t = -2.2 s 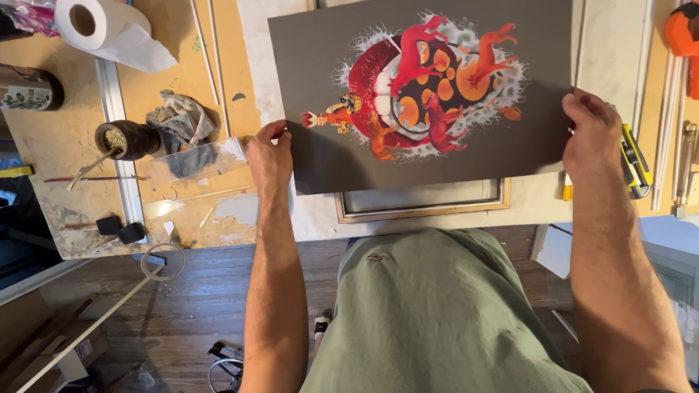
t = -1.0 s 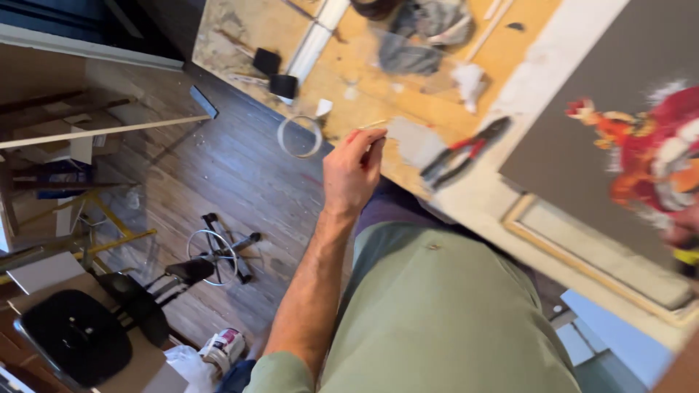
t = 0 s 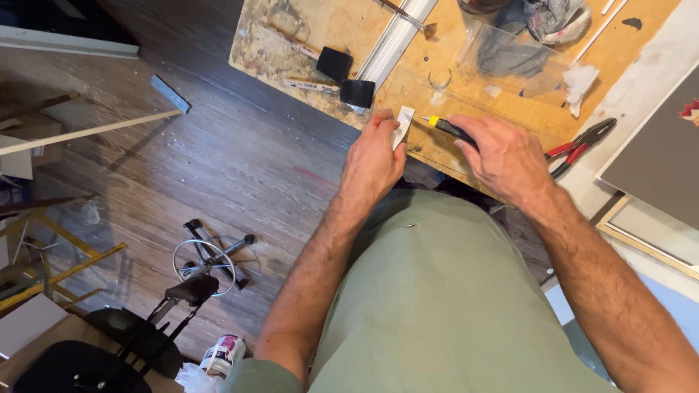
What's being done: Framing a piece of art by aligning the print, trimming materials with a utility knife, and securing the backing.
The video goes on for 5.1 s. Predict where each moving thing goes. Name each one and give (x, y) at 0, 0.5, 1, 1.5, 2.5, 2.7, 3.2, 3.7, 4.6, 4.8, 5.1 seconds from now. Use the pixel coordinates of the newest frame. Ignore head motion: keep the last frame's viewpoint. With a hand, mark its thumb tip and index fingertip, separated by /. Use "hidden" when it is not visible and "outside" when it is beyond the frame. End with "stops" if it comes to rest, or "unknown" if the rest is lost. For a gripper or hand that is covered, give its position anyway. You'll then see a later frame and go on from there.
yellow and black utility knife: (450, 129) (446, 128) (467, 131) (475, 118) (432, 110) (431, 129) (429, 128) (473, 140) (427, 120) stops
left hand: (404, 148)/(397, 127) (407, 151)/(401, 129) (409, 150)/(397, 126) (420, 150)/(395, 129) (417, 154)/(394, 134) (417, 153)/(394, 130) (415, 155)/(394, 126) (406, 155)/(390, 131) (378, 129)/(386, 130) (380, 130)/(385, 130) (374, 114)/(379, 115)
right hand: (458, 144)/(454, 124) (456, 143)/(446, 124) (484, 149)/(472, 132) (479, 122)/(478, 111) (454, 116)/(450, 105) (452, 140)/(443, 123) (450, 142)/(442, 127) (478, 155)/(477, 133) (429, 139)/(441, 128) stops

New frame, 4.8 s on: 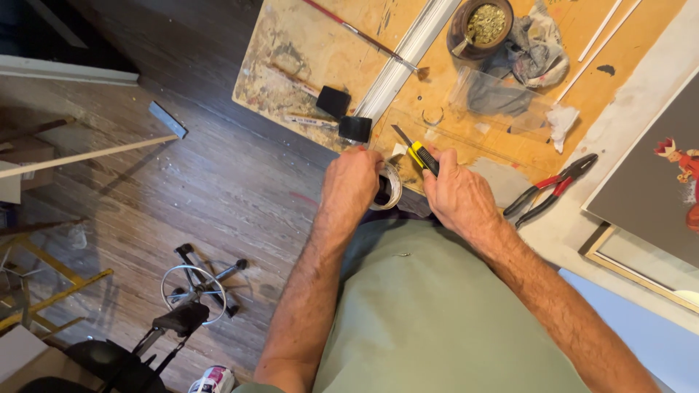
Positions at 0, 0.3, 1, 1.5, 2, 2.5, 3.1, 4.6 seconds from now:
yellow and black utility knife: (424, 158) (426, 159) (455, 180) (479, 204) (402, 185) (397, 177) (392, 214) (424, 193)
thin roll of tape: (381, 186) (376, 174) (368, 30) outside stops
left hand: (378, 165)/(382, 165) (372, 151)/(376, 151) (342, 24)/(370, 1) (376, 35)/(374, 38) (367, 179)/(387, 153) (369, 175)/(383, 153) (373, 179)/(393, 153) (374, 208)/(365, 191)
right hand: (427, 176)/(437, 165) (427, 175)/(438, 163) (452, 197)/(464, 187) (474, 226)/(482, 195) (395, 203)/(407, 179) (387, 198)/(403, 174) (383, 229)/(402, 204) (417, 179)/(423, 180)

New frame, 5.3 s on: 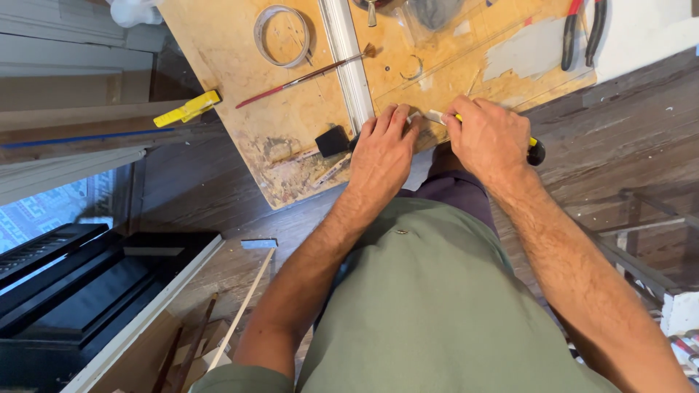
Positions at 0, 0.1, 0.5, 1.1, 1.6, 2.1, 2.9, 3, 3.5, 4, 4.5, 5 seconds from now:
yellow and black utility knife: (463, 121) (462, 121) (459, 129) (468, 142) (473, 145) (467, 135) (486, 139) (481, 138) (466, 128) (461, 127) (459, 129) (463, 135)
left hand: (410, 133)/(418, 120) (409, 133)/(419, 119) (407, 142)/(417, 124) (421, 147)/(414, 123) (414, 198)/(404, 192) (419, 147)/(408, 140) (424, 163)/(412, 173) (436, 177)/(418, 187) (415, 134)/(418, 126) (411, 129)/(419, 121) (410, 132)/(419, 123) (403, 139)/(410, 128)
right hand: (448, 119)/(457, 118) (447, 118)/(455, 119) (442, 127)/(448, 125) (448, 136)/(456, 133) (456, 139)/(463, 136) (450, 130)/(458, 127) (471, 137)/(477, 133) (464, 135)/(470, 131) (450, 126)/(458, 122) (446, 122)/(454, 121) (443, 125)/(451, 124) (447, 132)/(454, 129)

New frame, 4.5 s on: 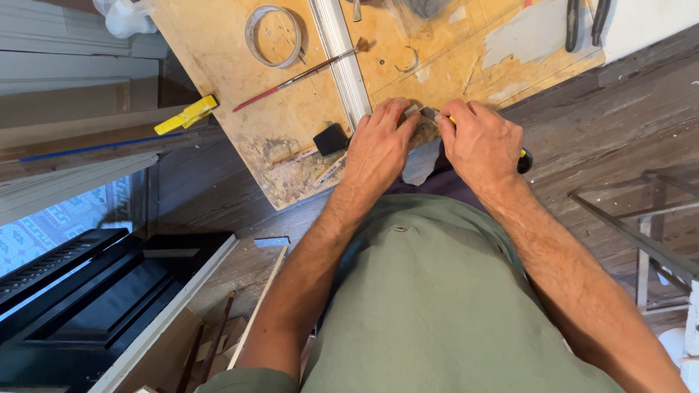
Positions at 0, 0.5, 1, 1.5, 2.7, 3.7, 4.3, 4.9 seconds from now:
left hand: (407, 126)/(416, 116) (400, 134)/(408, 122) (400, 131)/(400, 126) (403, 127)/(409, 119) (403, 132)/(402, 132) (403, 138)/(403, 125) stops

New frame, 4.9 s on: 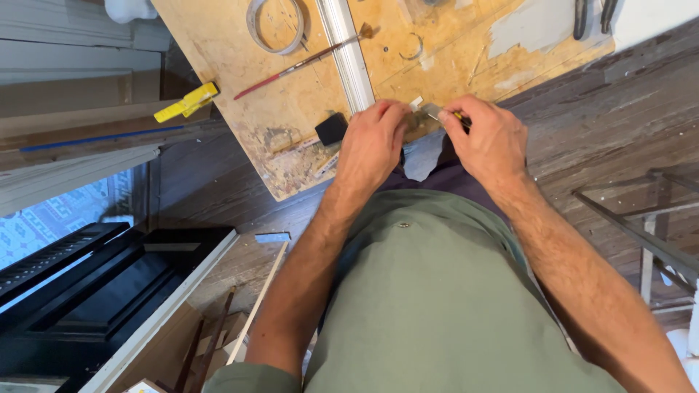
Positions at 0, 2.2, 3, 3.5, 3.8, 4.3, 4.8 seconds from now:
yellow and black utility knife: (462, 119) (677, 1) stops
left hand: (407, 123)/(408, 114) outside outside outside outside outside outside
right hand: (445, 117)/(450, 112) outside/(664, 5) outside/(661, 3) outside/(664, 2) stops

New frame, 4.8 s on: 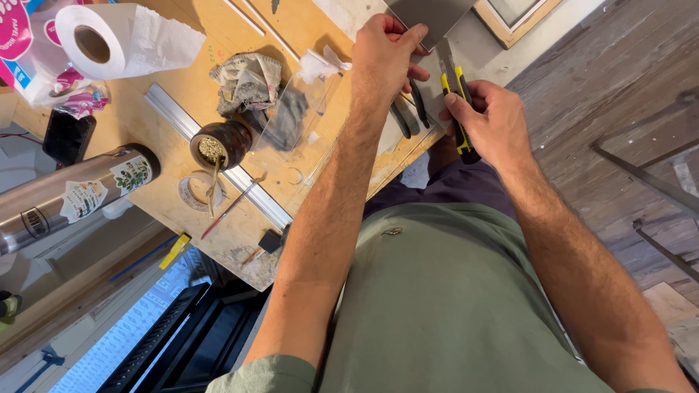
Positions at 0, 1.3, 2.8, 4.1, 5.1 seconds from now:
yellow and black utility knife: (457, 103) (456, 104) (474, 132) (365, 252) (347, 241)
left hand: (421, 28)/(409, 38) (423, 31)/(415, 36) (427, 33)/(416, 41) (331, 255)/(334, 255) (305, 224)/(309, 213)
right hand: (448, 97)/(448, 100) (446, 96)/(445, 103) (470, 130)/(474, 123) (357, 260)/(355, 241) (336, 236)/(345, 226)

